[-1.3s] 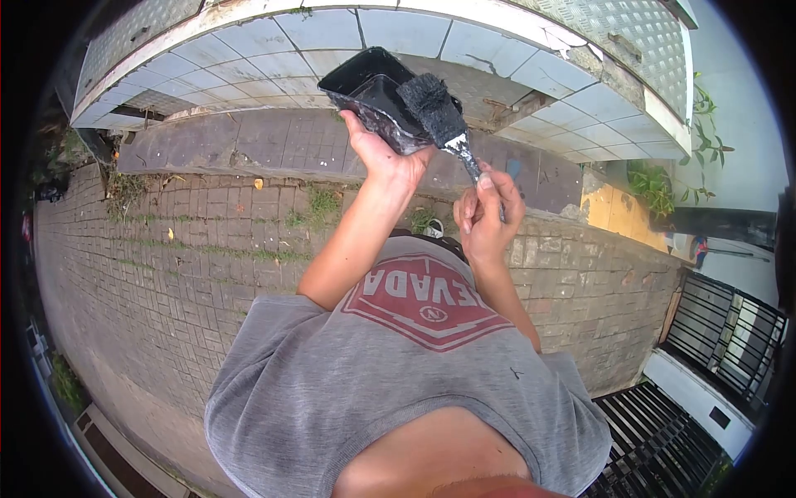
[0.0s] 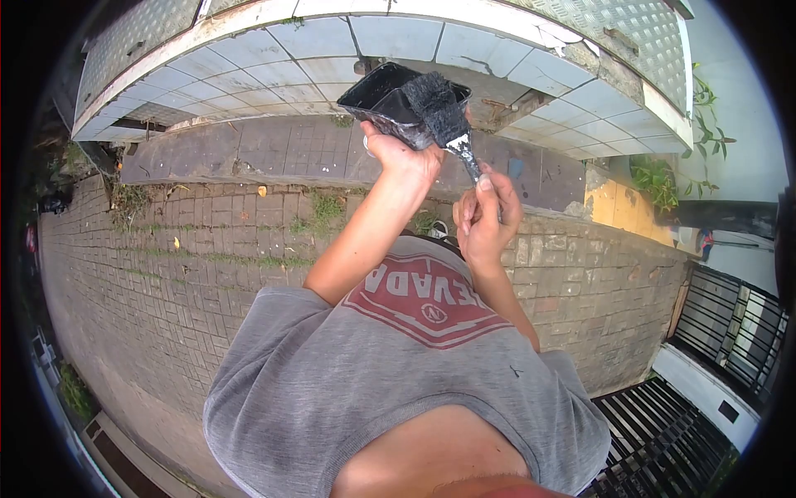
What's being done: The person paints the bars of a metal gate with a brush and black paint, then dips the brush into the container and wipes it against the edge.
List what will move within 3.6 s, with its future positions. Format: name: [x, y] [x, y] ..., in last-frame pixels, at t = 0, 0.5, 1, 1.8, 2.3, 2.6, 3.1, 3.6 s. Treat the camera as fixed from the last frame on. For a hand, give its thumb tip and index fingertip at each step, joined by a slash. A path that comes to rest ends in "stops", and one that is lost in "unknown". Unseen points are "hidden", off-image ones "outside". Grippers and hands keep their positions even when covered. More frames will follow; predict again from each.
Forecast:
black plastic paint container: [396, 106] [392, 97] [388, 110] [397, 115] [401, 108] [404, 110] [400, 110] [396, 124]
paint-stained paintbrush: [456, 138] [465, 139] [493, 129] [465, 152] [491, 138] [485, 133] [468, 143] [465, 151]
left hand: [372, 112]/[410, 78] [350, 112]/[398, 77] [335, 127]/[376, 92] [345, 126]/[397, 97] [342, 114]/[396, 86] [348, 112]/[407, 86] [351, 116]/[411, 89] [353, 134]/[409, 107]
right hand: [483, 180]/[476, 167] [521, 168]/[498, 153] [525, 182]/[504, 164] [501, 186]/[492, 174] [498, 170]/[491, 186] [495, 164]/[490, 186] [479, 172]/[481, 149] [470, 178]/[475, 168]

